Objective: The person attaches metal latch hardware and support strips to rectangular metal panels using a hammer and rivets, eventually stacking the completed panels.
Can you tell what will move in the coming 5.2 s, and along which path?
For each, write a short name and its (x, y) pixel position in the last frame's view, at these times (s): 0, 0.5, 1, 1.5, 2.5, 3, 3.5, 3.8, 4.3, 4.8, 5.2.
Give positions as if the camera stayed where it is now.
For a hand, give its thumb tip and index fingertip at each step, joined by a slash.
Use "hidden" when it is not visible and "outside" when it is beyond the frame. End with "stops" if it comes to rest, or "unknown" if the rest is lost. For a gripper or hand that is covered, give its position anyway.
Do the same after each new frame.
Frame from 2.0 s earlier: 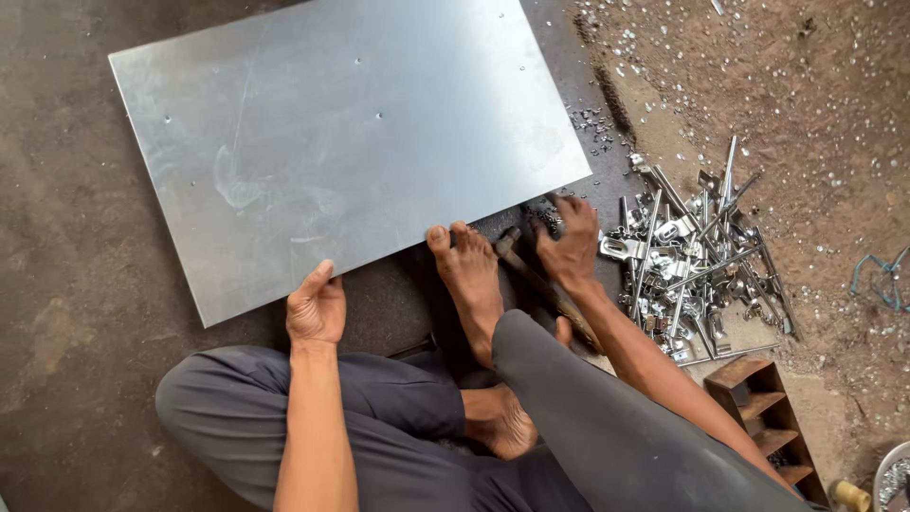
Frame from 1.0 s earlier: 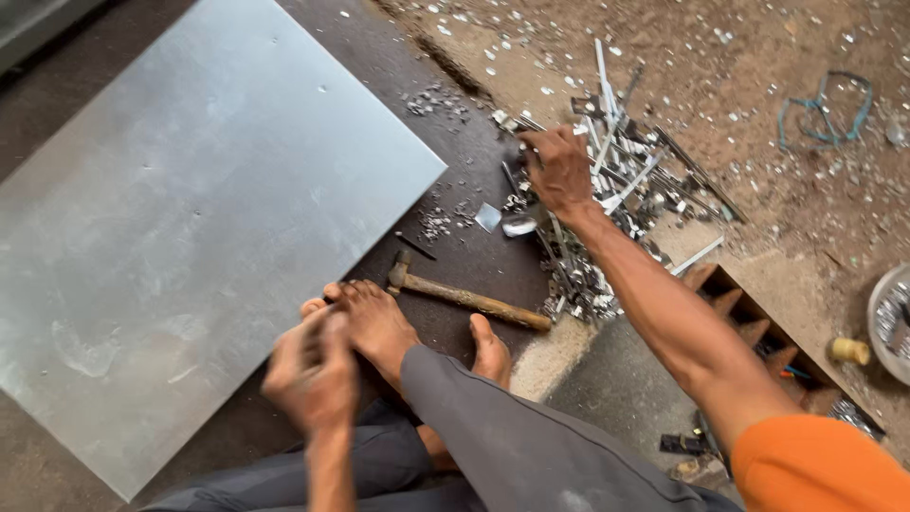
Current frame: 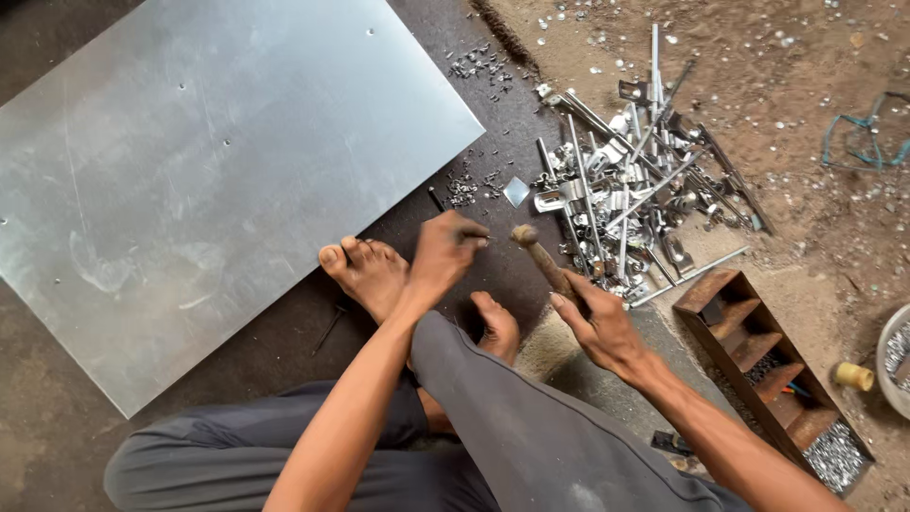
wooden-handled hammer: (555, 274) (541, 268) (384, 222) stops
latch bolt rod with hasp: hidden hidden hidden hidden hidden (516, 87) (332, 147) (318, 147) (318, 166) (311, 282) (297, 276)
small metal guide bracket: hidden hidden hidden hidden hidden (226, 231) (226, 231) (218, 213) (273, 221) (323, 300) (311, 293)
small metal guide bracket: hidden hidden hidden hidden hidden (200, 203) (200, 203) (200, 203) (200, 203) (200, 203) (223, 200)
small metal latch staple: hidden hidden hidden hidden hidden (174, 226) (174, 226) (174, 226) (174, 226) (202, 222) (224, 220)
left hand: (480, 237)/(482, 224) (483, 237)/(474, 231) (483, 239)/(483, 226) (508, 197)/(506, 189) (463, 181)/(463, 188) (188, 212)/(179, 211) (187, 247)/(176, 205) (230, 223)/(216, 209) (255, 219)/(248, 207) (187, 224)/(207, 190) (225, 204)/(232, 201)
right hand: (554, 304)/(559, 277) (541, 295)/(548, 257) (542, 214)/(545, 197) (546, 137)/(553, 121) (525, 212)/(528, 173) (531, 106)/(533, 82) (350, 167)/(350, 180) (328, 178)/(330, 175) (333, 190)/(334, 187) (328, 261)/(344, 274) (315, 261)/(333, 277)

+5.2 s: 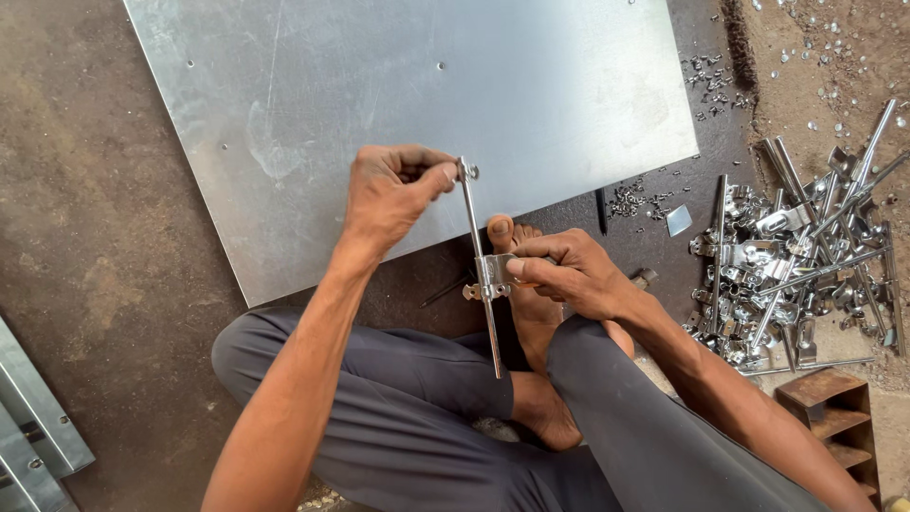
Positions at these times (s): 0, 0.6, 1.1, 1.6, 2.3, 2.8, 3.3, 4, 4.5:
latch bolt rod with hasp: (482, 270) (497, 153) (468, 178) (462, 184) (459, 195) (470, 196) stops
small metal guide bracket: (485, 292) (466, 170) (461, 204) (469, 207) (469, 219) stops
small metal guide bracket: (466, 171) (547, 104) (477, 126) (448, 137) (436, 117) (453, 113) stops
small metal latch staple: (458, 191) (487, 200) (509, 210) (501, 185) (509, 194) stops
black marker pen: (601, 210) (601, 210) (601, 210) (601, 210) (601, 210) (560, 212) (510, 213) (473, 223) (498, 116)
left hand: (448, 165)/(451, 163) (482, 213)/(470, 194) (415, 238)/(407, 217) (457, 219)/(454, 205) (445, 137)/(406, 93) (471, 205)/(437, 96) (469, 199)/(437, 104) (468, 194)/(435, 105) (472, 203)/(441, 98)
right hand: (513, 267)/(516, 286) (529, 191)/(506, 173) (500, 193)/(484, 180) (501, 205)/(472, 177) (619, 195)/(625, 194) (631, 235)/(650, 198) (495, 222)/(493, 205) (460, 234)/(452, 219) (486, 119)/(484, 111)

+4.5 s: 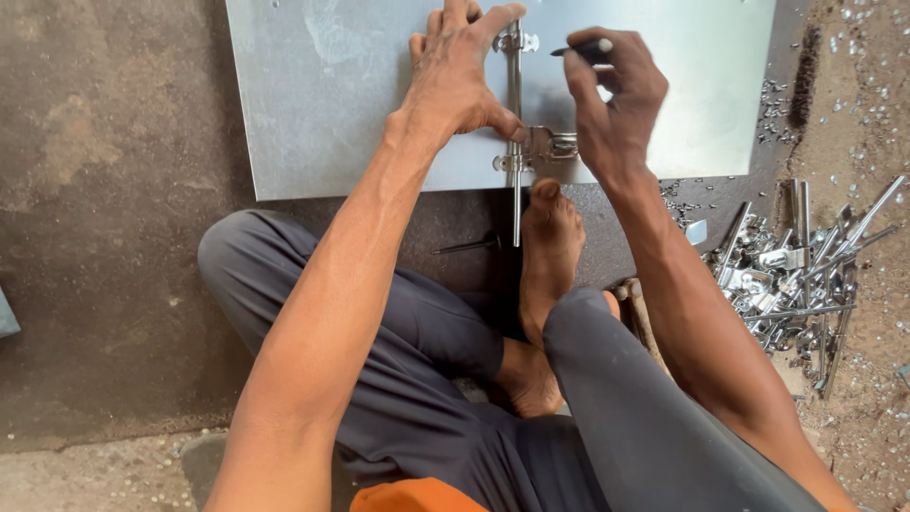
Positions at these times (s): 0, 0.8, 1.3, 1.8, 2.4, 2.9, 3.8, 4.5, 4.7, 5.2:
rectangular metal panel: (500, 54) (500, 54) (500, 54) (500, 54) (500, 54) (500, 54) (500, 54) (551, 39) (603, 46) (551, 42)
latch bolt rod with hasp: (518, 134) (518, 131) (519, 130) (527, 131) (534, 127) (534, 127) (536, 113) (457, 299) stops
small metal guide bracket: (516, 43) (516, 43) (516, 43) (516, 43) (516, 43) (516, 43) (561, 89) (492, 253) stops
small metal latch staple: (563, 144) (563, 144) (563, 144) (563, 144) (579, 140) (576, 140) (644, 228) stops
black marker pen: (583, 50) (527, 27) (535, 26) (631, 148) (632, 160) (617, 155) (634, 174) (616, 224) stops
left hand: (520, 144)/(525, 8) (520, 137)/outside (523, 138)/outside (539, 134)/(521, 52) (573, 160)/(574, 126) (570, 158)/(571, 135) (514, 124)/(543, 65) (400, 162)/(426, 181) (382, 129)/(409, 149) (423, 185)/(432, 182)
right hand: (578, 47)/(578, 36) (522, 32)/(518, 20) (523, 40)/(521, 20) (624, 139)/(602, 142) (616, 163)/(623, 147) (601, 157)/(607, 141) (602, 169)/(616, 154) (728, 165)/(695, 173) (805, 137)/(782, 171) (721, 158)/(703, 177)

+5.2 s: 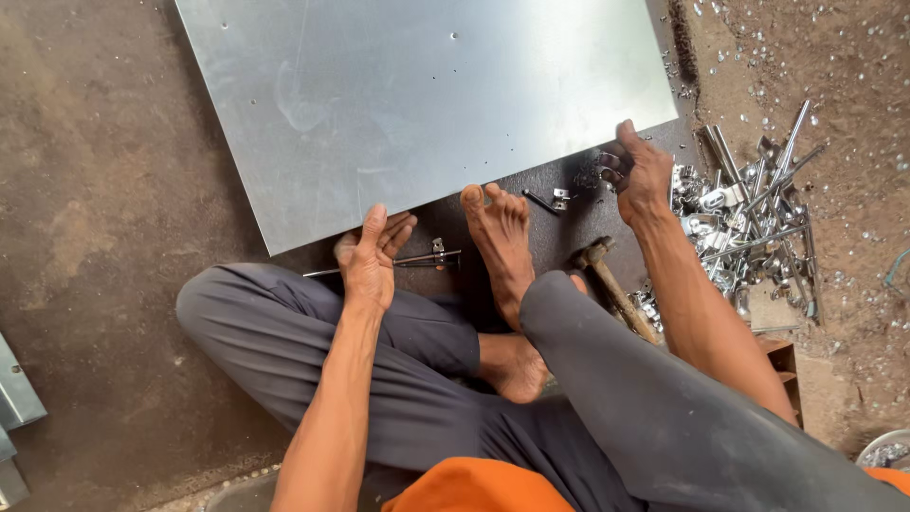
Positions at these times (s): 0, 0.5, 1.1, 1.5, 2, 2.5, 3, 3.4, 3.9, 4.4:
rectangular metal panel: (424, 68) (425, 80) (436, 82) stops
wooden-handled hammer: (621, 299) (621, 299) (633, 285) (599, 243) (551, 209) (589, 211) (565, 207) (601, 206) (679, 178) (586, 186)
round-headed metal punch: (429, 265) (429, 265) (466, 242) (463, 151) (468, 155) (459, 128) (490, 152) (460, 116) (511, 120) (512, 125)
left hand: (380, 209)/(391, 208) (387, 223)/(398, 223) (448, 253)/(449, 247) (471, 157)/(467, 141) (472, 160)/(473, 138) (473, 141)/(475, 129) (496, 161)/(496, 141) (477, 123)/(479, 114) (515, 133)/(510, 112) (515, 137)/(512, 119)
right hand: (625, 125)/(618, 145) (628, 139)/(623, 157) (616, 304)/(631, 292) (614, 302)/(614, 270) (593, 263)/(589, 250) (612, 269)/(603, 250) (606, 262)/(603, 254) (625, 266)/(618, 255) (688, 254)/(672, 242) (615, 244)/(612, 243)

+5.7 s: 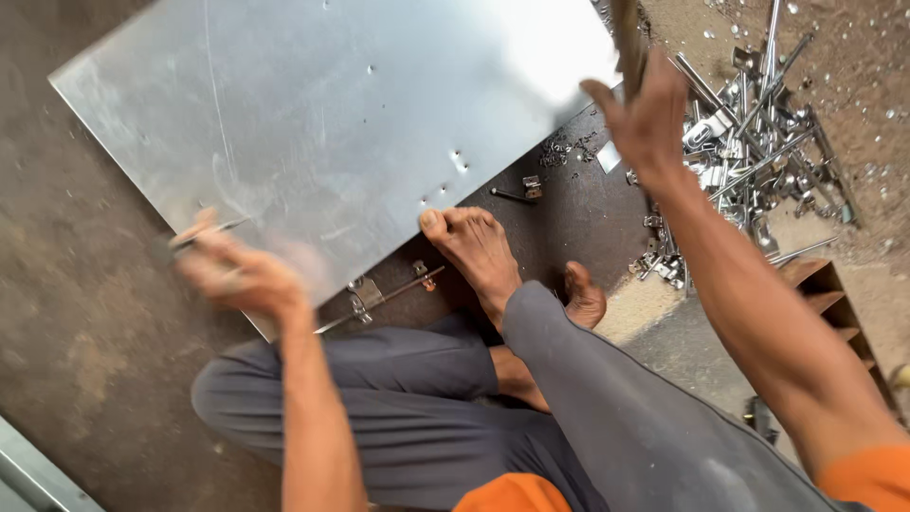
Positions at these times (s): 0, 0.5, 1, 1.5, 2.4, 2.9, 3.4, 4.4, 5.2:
rectangular metal panel: (341, 114) (336, 114) (300, 112) stops
wooden-handled hammer: (628, 50) (504, 136) (385, 157) (396, 106) (337, 16) (466, 172) (508, 251) stops
latch bolt rod with hasp: (377, 300) (377, 300) (377, 300) (377, 300) (377, 300) (377, 300) (377, 300) (377, 269) (303, 288)
small metal guide bracket: (360, 307) (360, 307) (360, 307) (360, 307) (360, 307) (360, 307) (360, 307) (364, 291) (249, 337)
small metal guide bracket: (424, 276) (424, 276) (424, 276) (424, 276) (424, 276) (424, 276) (424, 276) (400, 230) (375, 243)
round-headed metal punch: (203, 236) (199, 246) (318, 94) (356, 95) (365, 86) (362, 107) (427, 301) stops
left hand: (216, 220)/(223, 211) (212, 248)/(209, 238) (335, 100)/(334, 91) (367, 105)/(359, 100) (380, 98)/(373, 90) (373, 103)/(372, 96) (426, 330)/(408, 311) (371, 300)/(355, 276) (246, 346)/(233, 326)
right hand: (577, 79)/(621, 82) (571, 181)/(582, 182) (477, 203)/(479, 182) (499, 178)/(500, 164) (534, 161)/(527, 124) (540, 223)/(539, 207) (587, 228)/(601, 195) (538, 128)/(543, 122) (544, 179)/(547, 175)

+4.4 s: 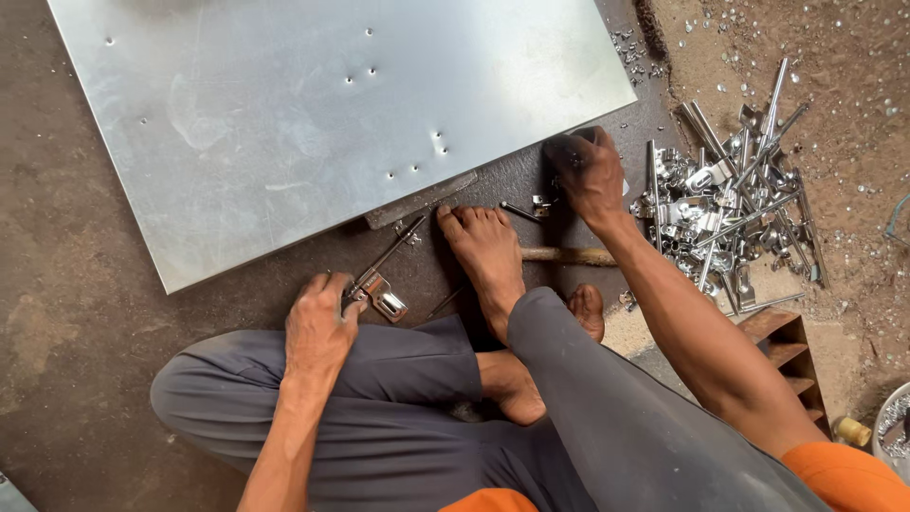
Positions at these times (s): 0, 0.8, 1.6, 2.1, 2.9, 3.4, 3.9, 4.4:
rectangular metal panel: (338, 92) (338, 92) (338, 92) (338, 92) (338, 92) (309, 42) outside (330, 102)
latch bolt rod with hasp: (373, 270) (308, 277) (308, 277) (308, 277) (308, 277) (308, 277) (308, 277) hidden
small metal guide bracket: (355, 292) (228, 327) (436, 239) (448, 246) (419, 168) (405, 156) hidden hidden
small metal guide bracket: (408, 232) (384, 241) (384, 241) (384, 241) (384, 241) (384, 241) (384, 241) hidden
left hand: (363, 302)/(349, 275) (225, 336)/(214, 313) (438, 262)/(437, 244) (441, 267)/(439, 248) (405, 171)/(395, 175) (306, 242)/(295, 229) (583, 206)/(636, 239) (326, 240)/(343, 221)
right hand: (550, 151)/(555, 145) (555, 199)/(557, 196) (461, 253)/(457, 244) (456, 236)/(445, 229) (435, 164)/(436, 152) (407, 212)/(394, 161) outside (467, 165)/(464, 185)

